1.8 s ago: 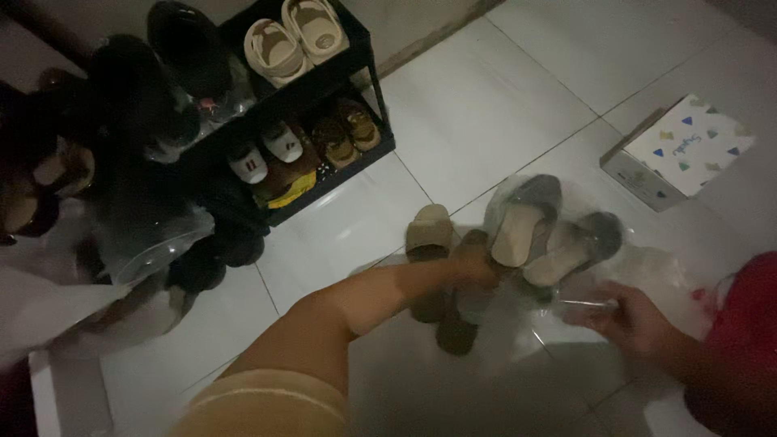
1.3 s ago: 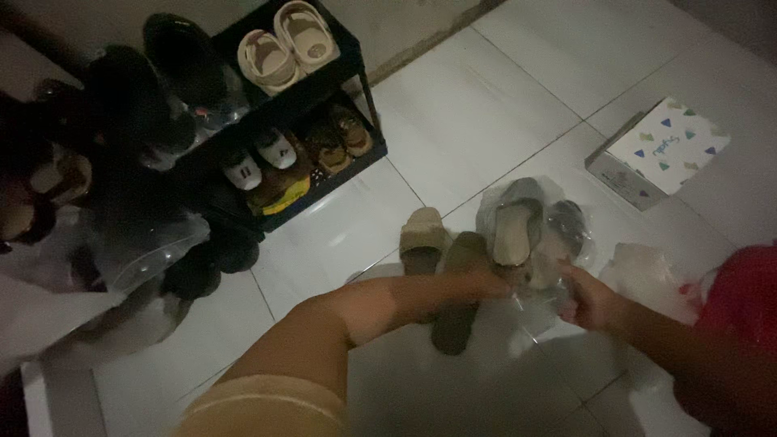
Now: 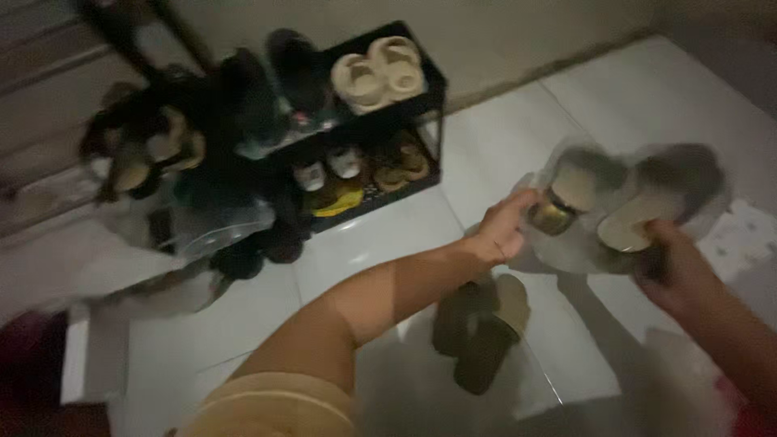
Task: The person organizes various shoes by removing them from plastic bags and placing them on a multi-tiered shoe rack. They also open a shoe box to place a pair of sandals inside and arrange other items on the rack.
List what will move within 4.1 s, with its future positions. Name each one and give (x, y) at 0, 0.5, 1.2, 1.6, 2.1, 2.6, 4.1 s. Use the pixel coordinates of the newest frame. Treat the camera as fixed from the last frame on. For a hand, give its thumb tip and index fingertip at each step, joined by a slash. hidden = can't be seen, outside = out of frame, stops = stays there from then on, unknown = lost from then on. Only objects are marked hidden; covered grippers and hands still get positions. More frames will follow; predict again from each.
pair of shoes in clear plastic bag: (613, 206) (275, 251) outside outside outside outside hidden
pair of olive slide sandals: (482, 328) (482, 328) hidden hidden hidden hidden (464, 307)
black studded shoe with tan insole: (125, 164) (125, 164) (125, 164) (125, 164) (85, 138) outside outside
left hand: (537, 188)/(544, 191) (210, 295)/(211, 271) outside outside outside outside (435, 316)/(426, 315)
right hand: (628, 256)/(629, 228) (306, 270)/(329, 260) outside (50, 214)/(101, 175) (132, 189)/(156, 140) outside (455, 350)/(464, 356)

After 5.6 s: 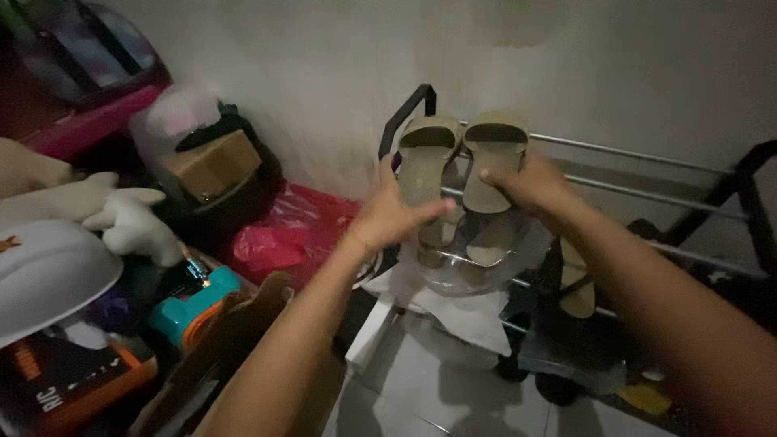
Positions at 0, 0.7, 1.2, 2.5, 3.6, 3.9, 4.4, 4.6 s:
pair of olive slide sandals: (461, 164) (453, 150) hidden hidden hidden hidden (382, 120) (382, 120)
pair of brown slides with beige straps: hidden hidden hidden hidden outside outside outside (761, 345)
left hand: (446, 205)/(399, 178) (430, 202)/(409, 167) outside outside outside outside outside (673, 341)/(596, 259)
right hand: (480, 177)/(499, 175) (461, 184)/(501, 198) outside unknown

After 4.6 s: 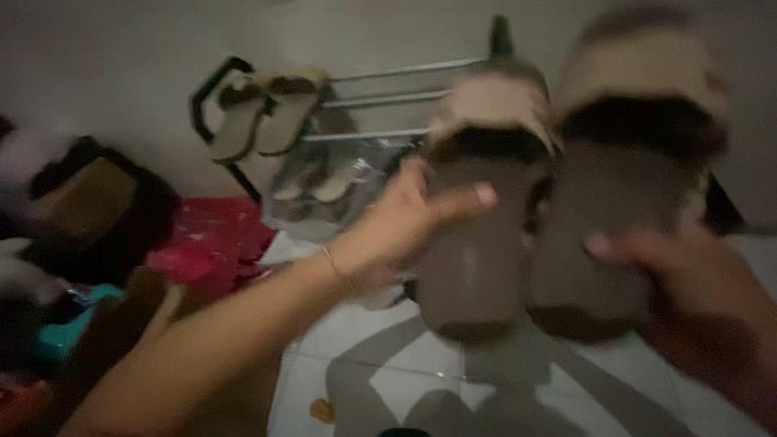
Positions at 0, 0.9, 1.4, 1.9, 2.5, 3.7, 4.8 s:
pair of brown slides with beige straps: (552, 200) (381, 96) (381, 98) (398, 100) hidden hidden hidden
left hand: (477, 208)/(442, 175) (360, 83)/(334, 86) (356, 88)/(332, 95) (379, 93)/(357, 59) outside outside outside
right hand: (591, 247)/(602, 235) (379, 109)/(421, 103) (377, 105)/(429, 79) (391, 142)/(440, 82) outside outside outside

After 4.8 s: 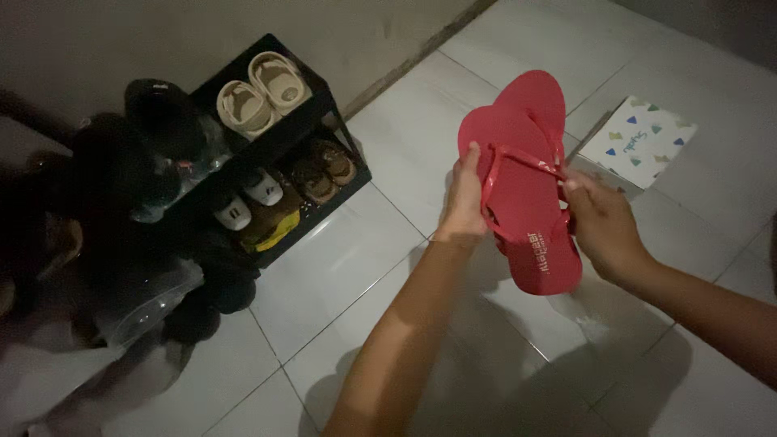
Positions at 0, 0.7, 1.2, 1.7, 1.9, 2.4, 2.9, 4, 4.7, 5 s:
pair of red flip-flops: (524, 182) (484, 170) (443, 155) outside outside outside outside outside outside outside
left hand: (476, 144)/(484, 144) (457, 168)/(480, 154) (444, 171)/(463, 177) outside outside outside outside outside outside (8, 210)/outside
right hand: (566, 185)/(555, 175) (521, 164)/(499, 173) (467, 164)/(472, 146) outside outside outside outside outside outside outside/(5, 119)

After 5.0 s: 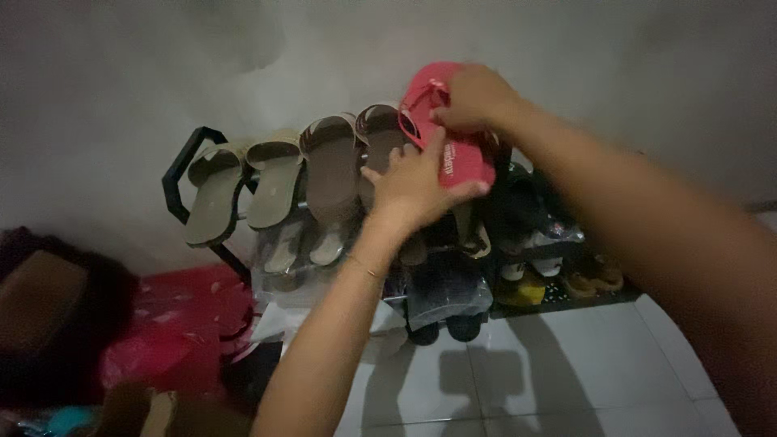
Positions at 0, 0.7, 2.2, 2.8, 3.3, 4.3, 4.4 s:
left hand: (482, 191)/(441, 124) (491, 206)/(455, 147) outside outside/(666, 409) (708, 425)/(681, 419) (725, 408)/(737, 374) (743, 418)/outside
right hand: (432, 121)/(456, 102) (481, 147)/(488, 69) outside outside outside/(775, 412) outside outside

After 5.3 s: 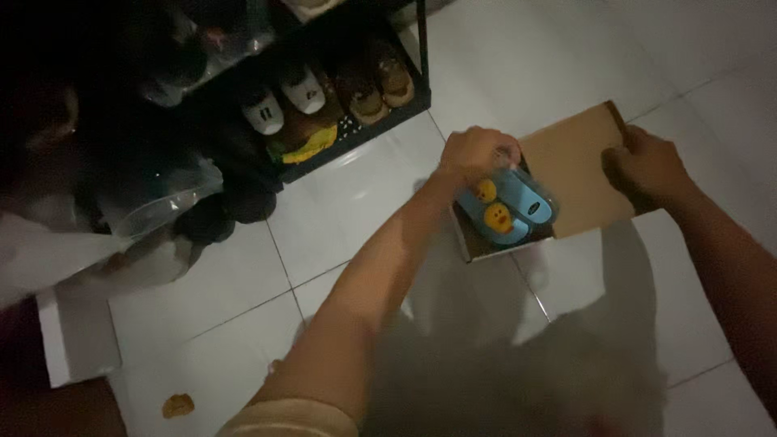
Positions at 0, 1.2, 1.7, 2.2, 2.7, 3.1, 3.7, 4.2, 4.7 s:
white patterned shoe box: (516, 200) (507, 212) (499, 204) (503, 203) (502, 205) (506, 204) (500, 199) (454, 157) (394, 112)
pair of small brown sandals: (378, 85) (378, 85) (378, 85) (378, 85) (383, 90) (397, 85) (401, 246) stops
left hand: (514, 166)/(514, 159) (458, 198)/(438, 174) (445, 197)/(440, 169) (461, 186)/(445, 161) (403, 102)/(398, 83) (398, 106)/(398, 107) (469, 193)/(452, 168) (386, 151)/(398, 156) (367, 124)/(355, 117)
right hand: (606, 153)/(619, 134) (580, 151)/(578, 151) (458, 239)/(467, 180) (445, 238)/(461, 186) (525, 221)/(555, 217) (522, 222)/(544, 217) (540, 178)/(560, 157) (489, 169)/(509, 168) (407, 140)/(397, 152)

